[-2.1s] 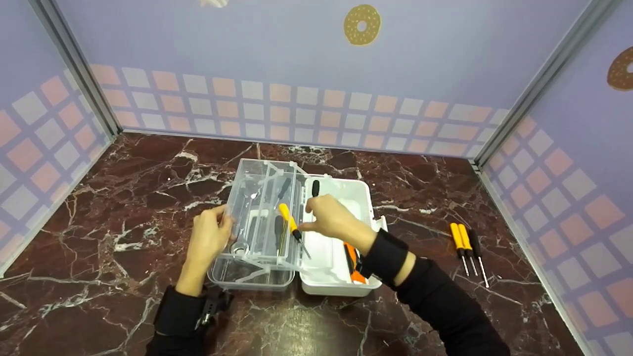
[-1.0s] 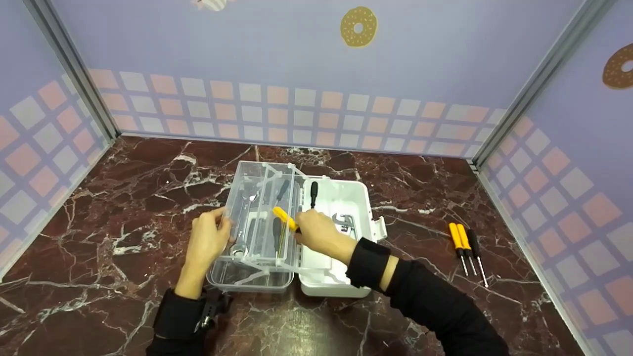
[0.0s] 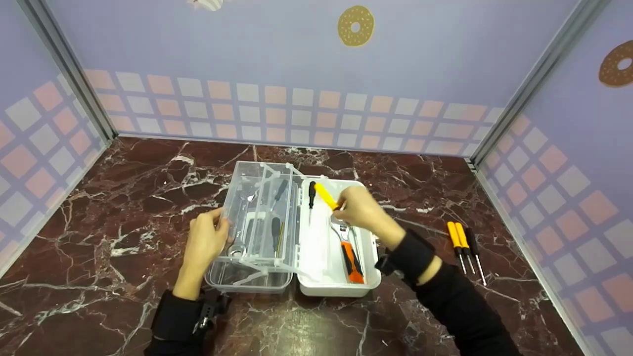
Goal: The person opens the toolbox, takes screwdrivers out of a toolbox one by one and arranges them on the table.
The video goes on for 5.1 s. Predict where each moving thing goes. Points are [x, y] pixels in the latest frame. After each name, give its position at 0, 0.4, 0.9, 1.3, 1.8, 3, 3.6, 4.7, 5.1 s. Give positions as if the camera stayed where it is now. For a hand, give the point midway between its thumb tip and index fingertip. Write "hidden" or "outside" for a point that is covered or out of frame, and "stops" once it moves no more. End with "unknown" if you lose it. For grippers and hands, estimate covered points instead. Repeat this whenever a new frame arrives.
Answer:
yellow-handled screwdriver: [334, 206] [378, 203] [423, 219] [438, 228] [442, 234] stops
right hand: [333, 208] [375, 205] [420, 219] [437, 229] [441, 237] [389, 211] [328, 186] [307, 183] [306, 185]

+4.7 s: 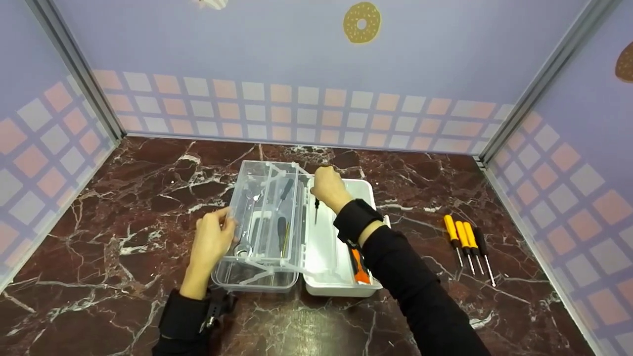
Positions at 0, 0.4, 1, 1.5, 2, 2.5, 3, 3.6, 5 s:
black-handled screwdriver: [316, 203] [317, 204] [320, 201] [324, 195] [375, 199] [418, 212] [441, 231] [443, 236] [442, 240]
right hand: [313, 183] [312, 184] [312, 184] [317, 184] [365, 186] [411, 203] [435, 217] [436, 224] [390, 241]

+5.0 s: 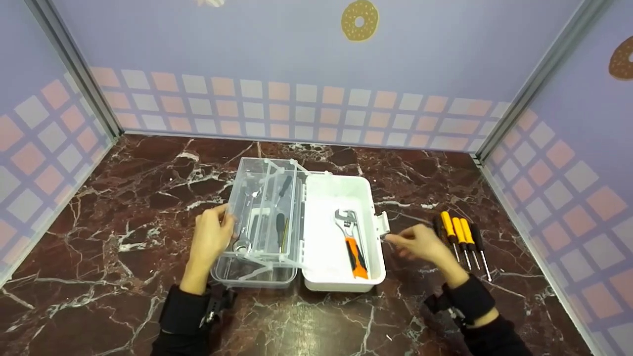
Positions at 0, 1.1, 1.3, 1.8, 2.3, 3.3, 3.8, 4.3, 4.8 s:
white toolbox with clear lid and tray: [302, 226] [302, 226] [302, 226] [306, 221] [311, 219] [313, 219] [305, 222] stops
left hand: [228, 205] [230, 207] [229, 205] [237, 190] [245, 194] [248, 184] [234, 198] [230, 203] [229, 203]
right hand: [387, 236] [367, 244] [366, 244] [372, 247] [374, 247] [374, 247] [370, 246] stops

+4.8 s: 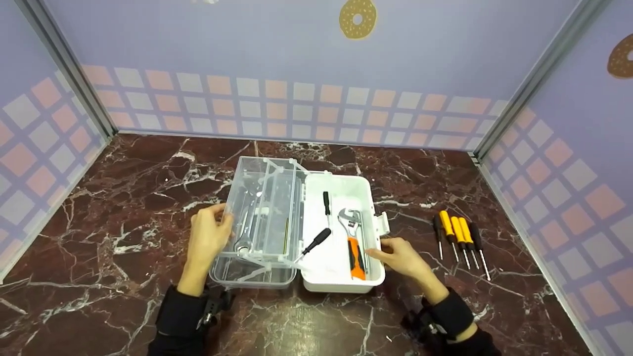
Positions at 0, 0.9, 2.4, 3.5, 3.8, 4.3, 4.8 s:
black-handled screwdriver: [313, 244] [313, 244] [304, 242] [321, 209] [349, 206] [400, 210] [425, 224]
right hand: [365, 248] [328, 227] [305, 229] [316, 205] [343, 200] [392, 202] [421, 214]

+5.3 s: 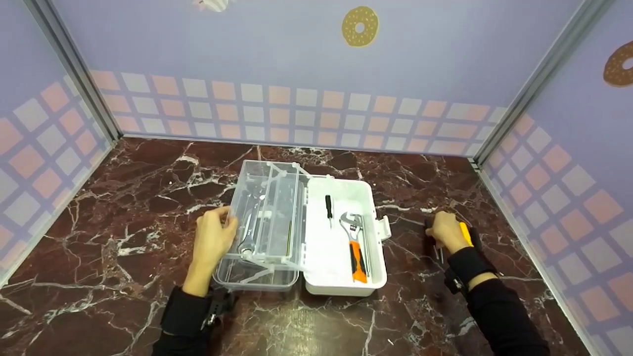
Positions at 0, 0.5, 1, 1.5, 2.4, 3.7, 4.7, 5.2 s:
small black screwdriver: [329, 213] [329, 213] [329, 213] [329, 213] [329, 213] [328, 217] [329, 194] [387, 195]
right hand: [427, 226] [428, 228] [428, 224] [413, 205] [335, 187] [322, 194] [326, 190] [380, 189]

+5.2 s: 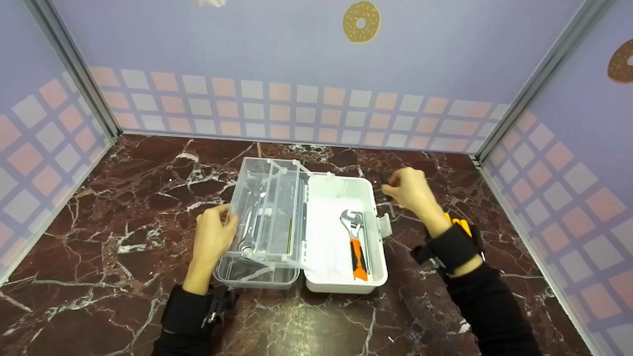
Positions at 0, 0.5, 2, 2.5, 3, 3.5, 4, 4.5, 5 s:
small black screwdriver: [389, 193] [422, 212] [420, 240] stops
left hand: [231, 206] [230, 206] [230, 206] [232, 207] [231, 207] [230, 206] [218, 206] [216, 246] [219, 252]
right hand: [381, 186] [418, 204] [418, 226] [396, 232] [370, 245] stops

